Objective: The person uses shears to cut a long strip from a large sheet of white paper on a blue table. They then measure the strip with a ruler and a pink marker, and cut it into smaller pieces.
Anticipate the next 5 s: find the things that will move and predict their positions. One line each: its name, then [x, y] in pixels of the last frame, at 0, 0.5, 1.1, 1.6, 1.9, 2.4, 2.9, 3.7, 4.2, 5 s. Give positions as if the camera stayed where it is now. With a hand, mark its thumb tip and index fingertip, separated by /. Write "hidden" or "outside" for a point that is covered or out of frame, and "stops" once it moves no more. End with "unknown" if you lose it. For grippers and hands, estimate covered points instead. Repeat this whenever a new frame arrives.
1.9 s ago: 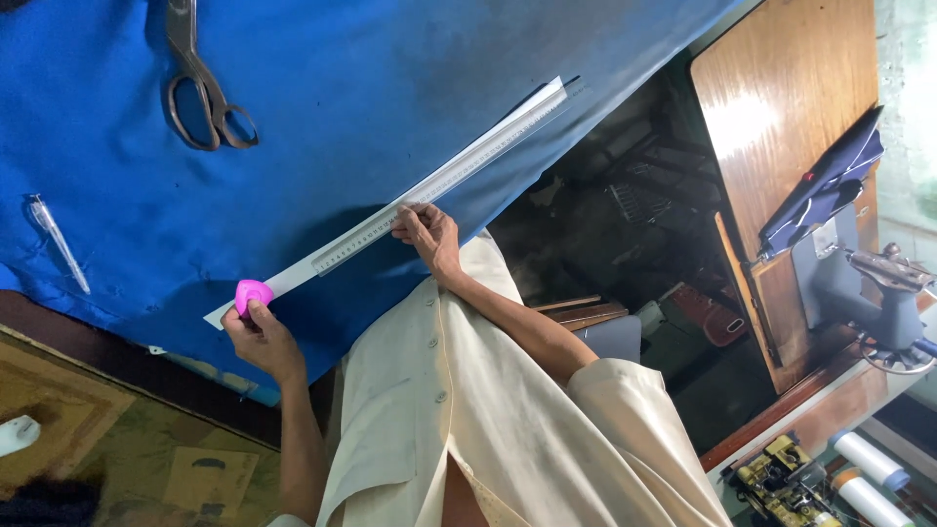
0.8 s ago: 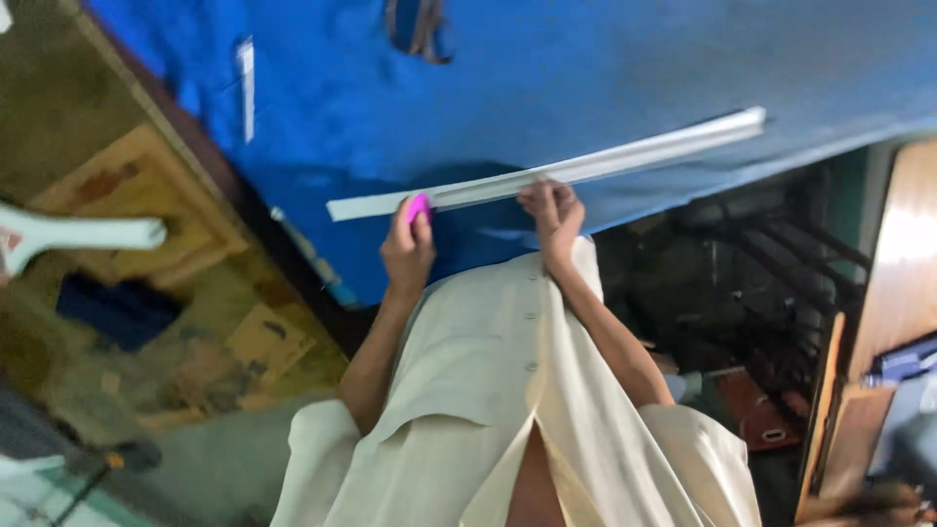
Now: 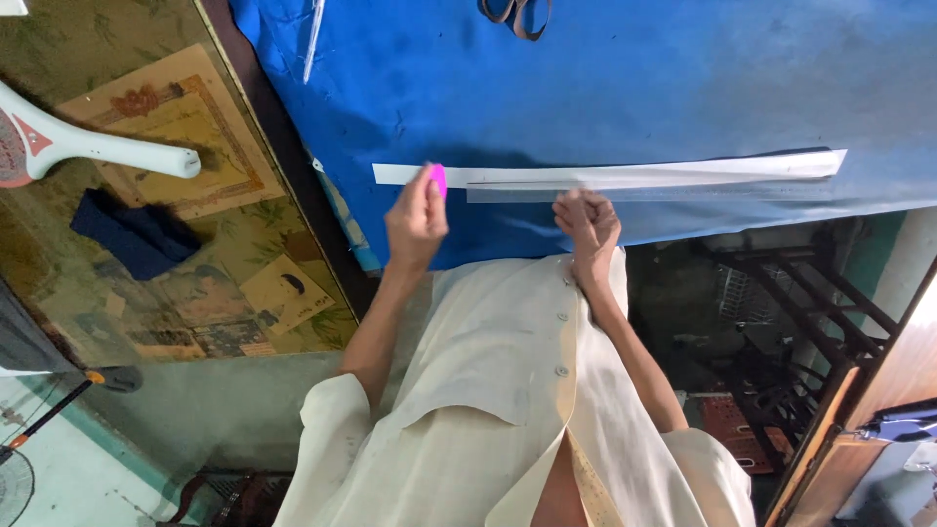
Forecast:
pink triangular tailor's chalk: [438, 179] [419, 182] [439, 184] [420, 74] stops
clear plastic ruler: [644, 192] [611, 192] [613, 190] [789, 95] [797, 1] outside stops
large metal shears: [515, 15] [515, 15] [515, 15] [515, 15] [515, 15] [498, 45] [439, 281] [447, 258] [343, 184] [327, 111]
long white paper strip: [609, 176] [609, 176] [609, 176] [609, 176] [609, 176] [609, 176] [575, 188] [581, 186] [610, 189] [640, 178]
short white paper piece: hidden hidden hidden hidden hidden hidden hidden hidden [399, 185] [521, 97]
left hand: [439, 186]/[437, 166] [416, 190]/[405, 169] [441, 198]/[439, 175] [410, 76]/[397, 50] [497, 35]/outside [509, 122]/[469, 146] [445, 332]/[440, 336] [452, 305]/[449, 317] [384, 229]/[385, 255] [375, 177]/[352, 188]
right hand: [574, 189]/[575, 195] [535, 186]/[549, 192] [534, 184]/[548, 191] [661, 185]/[694, 157] [773, 122]/[812, 86] [808, 16]/outside [489, 201]/[496, 171] [491, 200]/[496, 179] [487, 197]/[489, 179] [541, 128]/[542, 121]

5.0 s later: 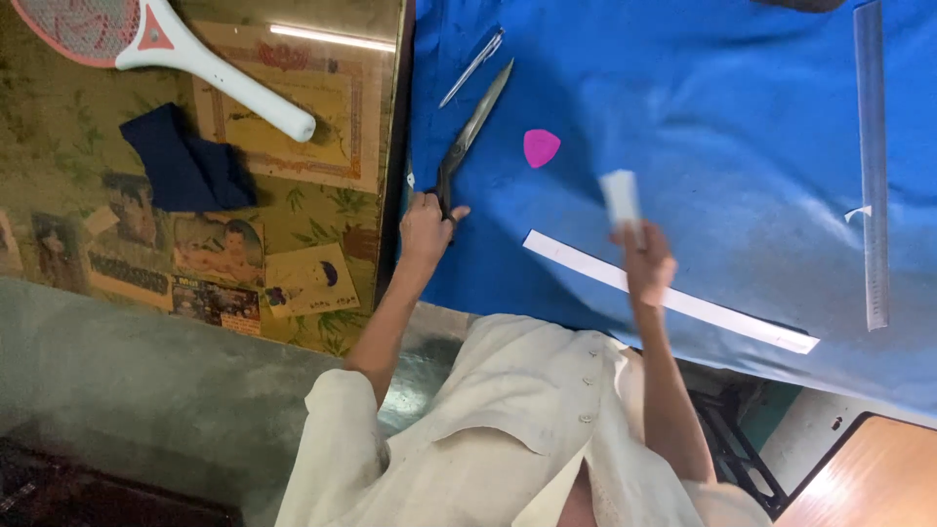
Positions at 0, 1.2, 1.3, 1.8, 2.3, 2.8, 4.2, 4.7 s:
pink triangular tailor's chalk: [540, 146] [540, 146] [540, 146] [540, 146] [540, 146] [553, 152] outside hidden
large metal shears: [463, 143] [513, 157] [513, 157] [513, 157] [513, 157] [513, 157] [513, 157] [495, 148]
long white paper strip: [668, 297] [668, 297] [668, 297] [668, 297] [668, 297] [668, 297] [652, 303] [641, 293]
short white paper piece: [622, 202] [729, 373] [730, 375] [818, 317] hidden hidden hidden hidden
clear white pen: [473, 67] outside hidden hidden hidden hidden hidden hidden
left hand: [463, 210]/[436, 211] outside outside [544, 210]/[545, 191] [530, 195]/[523, 176] [569, 161]/[553, 139] [587, 261]/[579, 246] [481, 218]/[486, 196]
right hand: [627, 231]/[629, 226] [723, 391]/[706, 378] [725, 390]/[708, 379] [804, 337]/[798, 332] outside [730, 298]/[725, 289] outside [758, 316]/[819, 346]

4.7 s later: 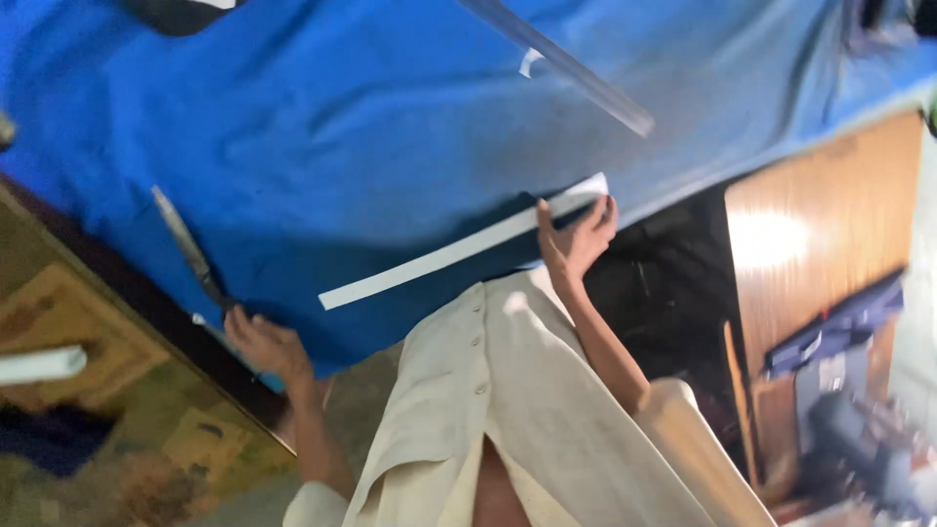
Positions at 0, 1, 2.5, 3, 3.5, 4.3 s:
large metal shears: [201, 269] [338, 323] [420, 348] [419, 350] [427, 355] [406, 344]
long white paper strip: [468, 246] [486, 308] [511, 326] [510, 332] [510, 333] [538, 280]
left hand: [258, 317]/[235, 305] [322, 356]/[317, 374] [379, 374]/[368, 380] [369, 376]/[362, 380] [385, 378]/[369, 382] [366, 365]/[357, 369]
right hand: [544, 206]/[606, 194] [483, 270]/[489, 263] [501, 315]/[499, 288] [501, 315]/[500, 288] [503, 311]/[503, 282] [566, 272]/[585, 269]

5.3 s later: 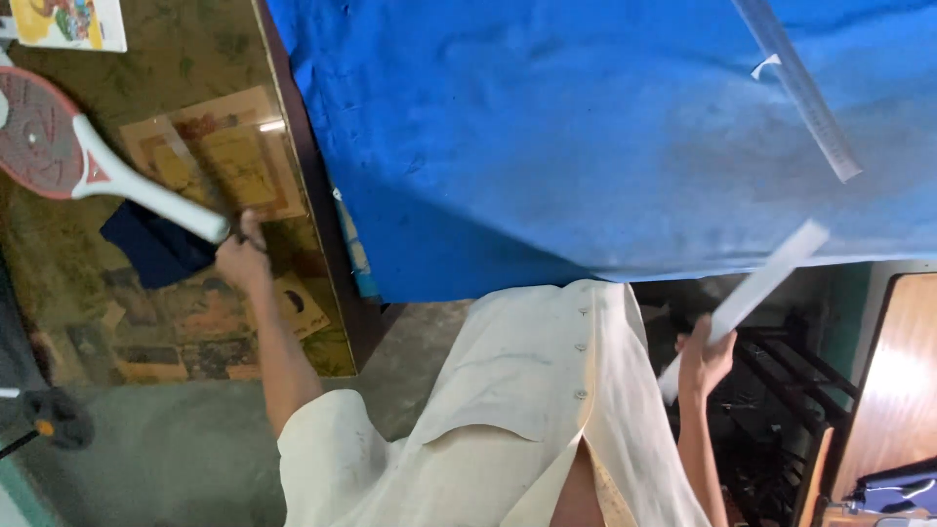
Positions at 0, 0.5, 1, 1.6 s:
clear plastic ruler: [795, 81] [795, 81] [795, 81] [764, 43]
large metal shears: [205, 183] [218, 213] [232, 196] [351, 223]
long white paper strip: [732, 312] [713, 370] [713, 378] [774, 385]
left hand: [253, 229]/[256, 245] [250, 216]/[250, 259] [253, 235]/[237, 248] [759, 50]/[807, 15]
right hand: [702, 319]/[705, 323] [697, 373]/[686, 375] [686, 384]/[672, 380] [739, 402]/[721, 402]

